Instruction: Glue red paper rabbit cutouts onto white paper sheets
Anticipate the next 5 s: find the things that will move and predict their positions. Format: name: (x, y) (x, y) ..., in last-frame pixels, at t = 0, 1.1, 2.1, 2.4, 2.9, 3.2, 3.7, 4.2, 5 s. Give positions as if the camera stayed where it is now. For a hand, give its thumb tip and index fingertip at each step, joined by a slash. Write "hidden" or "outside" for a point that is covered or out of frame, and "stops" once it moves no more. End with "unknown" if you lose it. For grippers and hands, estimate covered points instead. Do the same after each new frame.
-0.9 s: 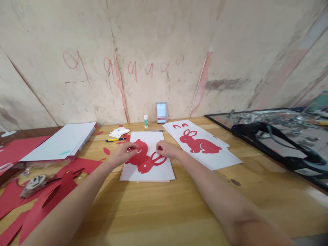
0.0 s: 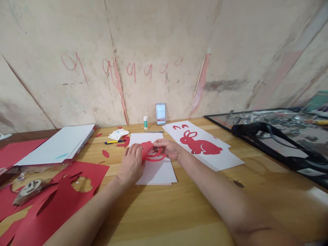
red paper rabbit cutout: (148, 150) (135, 150) (148, 153) (148, 154) (147, 155) stops
left hand: (141, 160)/(145, 150) (125, 138)/(121, 137) (138, 147)/(136, 147) (135, 148)/(136, 144) (134, 149)/(132, 143) (132, 152)/(131, 144) (129, 153)/(131, 145) (133, 148)/(134, 143) (128, 147)/(127, 144)
right hand: (152, 145)/(155, 146) (149, 165)/(147, 161) (160, 155)/(161, 154) (159, 156)/(162, 155) (161, 151)/(164, 153) (162, 153)/(165, 154) (163, 155)/(165, 155) (163, 158)/(166, 159) (167, 151)/(172, 153)

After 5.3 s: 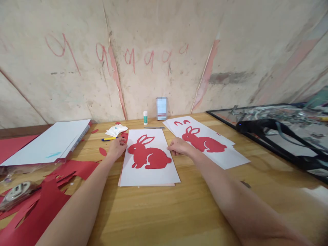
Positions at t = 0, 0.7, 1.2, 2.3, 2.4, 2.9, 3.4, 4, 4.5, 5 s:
left hand: (127, 146)/(126, 142) (124, 147)/(124, 144) (129, 152)/(127, 151) (128, 146)/(129, 147) (128, 145)/(130, 146) (127, 146)/(129, 145) (123, 142)/(125, 141) (128, 146)/(124, 141) (138, 146)/(136, 138) (147, 154)/(143, 144)
right hand: (168, 150)/(172, 153) (166, 146)/(168, 147) (162, 153)/(166, 156) (163, 153)/(164, 156) (163, 153)/(164, 156) (162, 152)/(162, 154) (157, 141)/(155, 142) (141, 170)/(141, 153) stops

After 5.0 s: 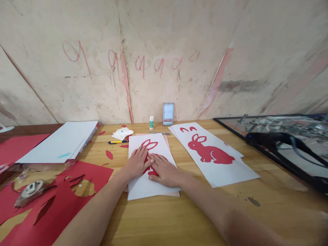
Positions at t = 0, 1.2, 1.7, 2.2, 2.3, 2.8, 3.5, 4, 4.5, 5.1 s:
left hand: (152, 160)/(149, 150) (155, 162)/(151, 147) (155, 163)/(148, 149) (155, 162)/(148, 149) (153, 163)/(149, 149) (151, 163)/(149, 149) (144, 156)/(140, 146) (138, 144)/(138, 140) (150, 156)/(148, 147) (150, 158)/(148, 148)
right hand: (147, 178)/(147, 159) (139, 152)/(141, 143) (143, 151)/(146, 142) (150, 146)/(152, 138) (146, 155)/(147, 145) (145, 166)/(148, 151) (144, 170)/(148, 153) (143, 172)/(143, 154) (140, 188)/(138, 166) (142, 199)/(137, 170)

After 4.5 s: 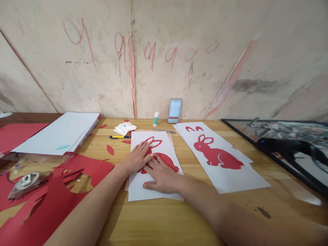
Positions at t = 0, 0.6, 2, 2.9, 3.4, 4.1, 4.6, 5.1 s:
left hand: (153, 154)/(151, 144) (153, 156)/(151, 146) (157, 160)/(153, 146) (157, 159)/(154, 147) (159, 164)/(153, 147) (172, 181)/(168, 158) (179, 191)/(176, 165) (166, 169)/(159, 150)
right hand: (141, 188)/(140, 163) (143, 200)/(139, 168) (151, 161)/(155, 148) (150, 172)/(154, 148) (149, 174)/(153, 149) (166, 142)/(162, 140) (168, 141)/(162, 141) (155, 156)/(155, 144)

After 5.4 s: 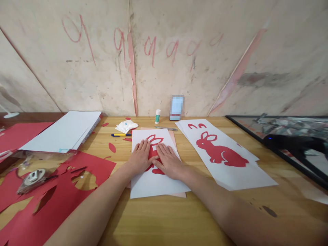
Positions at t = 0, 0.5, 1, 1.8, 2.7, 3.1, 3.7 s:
white sheet with blue mark: (64, 131) (64, 131) (64, 131) (64, 131) (64, 131) (112, 135) (104, 130)
left hand: (157, 156)/(151, 142) (154, 153)/(146, 140) (159, 157)/(151, 143) (158, 156)/(151, 143) (157, 156)/(151, 143) (143, 144)/(141, 130) (123, 134)/(122, 134)

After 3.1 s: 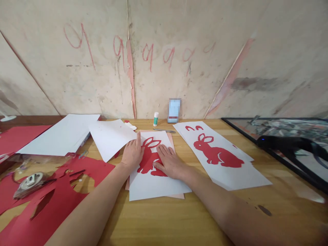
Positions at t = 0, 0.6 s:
white sheet with blue mark: (111, 137) (103, 133)
left hand: (142, 147)/(140, 132) (122, 137)/(121, 136)

